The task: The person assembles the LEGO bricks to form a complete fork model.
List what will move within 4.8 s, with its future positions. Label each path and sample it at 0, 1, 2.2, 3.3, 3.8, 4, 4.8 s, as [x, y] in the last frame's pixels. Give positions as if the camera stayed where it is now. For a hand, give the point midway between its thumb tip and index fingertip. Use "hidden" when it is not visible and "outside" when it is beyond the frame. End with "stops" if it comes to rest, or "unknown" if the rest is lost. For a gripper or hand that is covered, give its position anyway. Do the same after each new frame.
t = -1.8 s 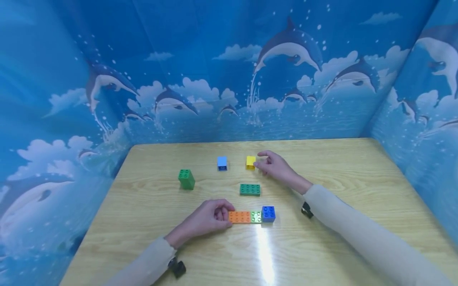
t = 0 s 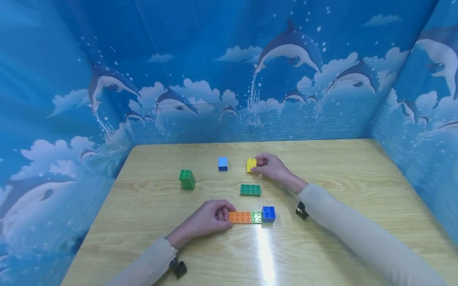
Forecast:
yellow square brick: [251, 165] [252, 166] [253, 190] [252, 213] stops
right hand: [252, 164] [253, 165] [254, 189] [254, 216] stops

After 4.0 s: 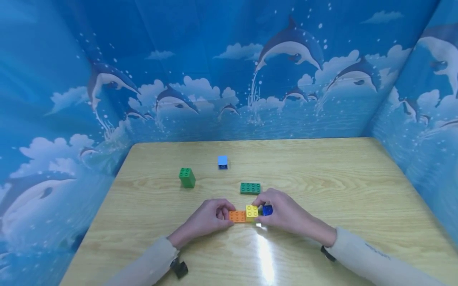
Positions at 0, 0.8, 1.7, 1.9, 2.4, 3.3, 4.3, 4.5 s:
left hand: [234, 219] [234, 219] [223, 188] [221, 182] [220, 168] [222, 157] [225, 164] [225, 165]

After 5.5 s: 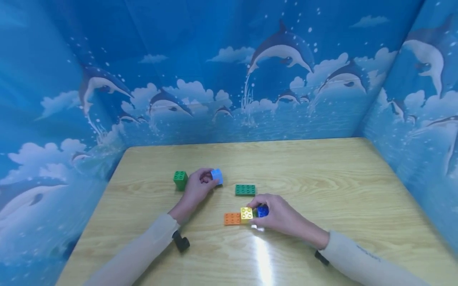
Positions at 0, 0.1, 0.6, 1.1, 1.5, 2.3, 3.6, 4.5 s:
light blue square brick: [217, 176] [218, 178] [221, 190] [224, 201] [225, 206] [228, 213] stops
left hand: [215, 175] [215, 177] [219, 189] [224, 200] [225, 204] [227, 214] [228, 218] [228, 219]

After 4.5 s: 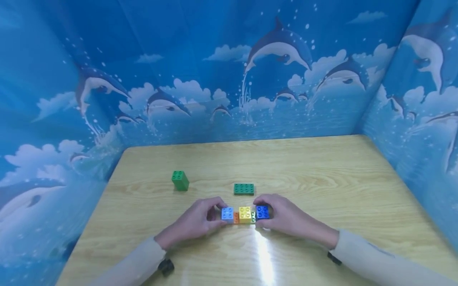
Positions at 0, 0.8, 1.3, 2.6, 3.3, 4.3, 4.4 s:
yellow square brick: [245, 214] [245, 214] [244, 214] [246, 198] [245, 184] stops
light blue square brick: [228, 214] [228, 214] [227, 214] [228, 198] [228, 184] stops
dark blue square brick: [263, 212] [263, 212] [262, 213] [263, 197] [261, 184] stops
orange flat plate: [236, 218] [236, 218] [236, 217] [236, 202] [236, 189] stops
light green flat plate: [253, 217] [253, 217] [253, 217] [254, 202] [254, 189] stops
left hand: [227, 219] [228, 219] [228, 218] [230, 204] [229, 189] stops
right hand: [254, 215] [261, 218] [259, 218] [259, 204] [258, 191] stops

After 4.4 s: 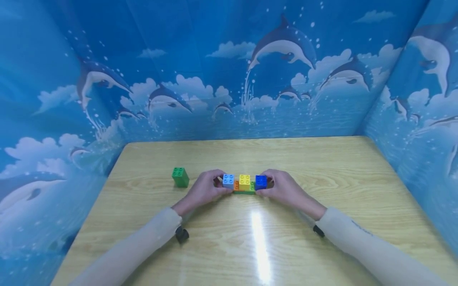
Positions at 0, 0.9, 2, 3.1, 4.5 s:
left hand: [230, 186] [230, 187] [225, 186] [191, 191] [179, 176]
right hand: [257, 188] [244, 179] stops

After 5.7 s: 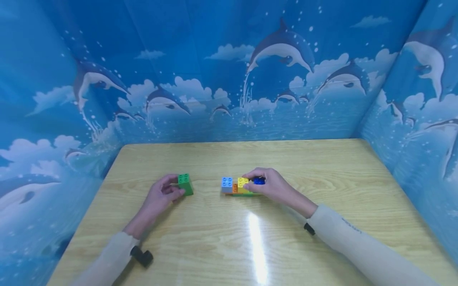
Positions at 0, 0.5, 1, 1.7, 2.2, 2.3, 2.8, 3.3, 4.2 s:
tall green brick: [185, 184] [196, 191] [207, 199] [231, 204] [242, 207] [243, 208] stops
left hand: [182, 184] [193, 192] [204, 199] [228, 204] [239, 208] [240, 209] [243, 209] [240, 211] [228, 186]

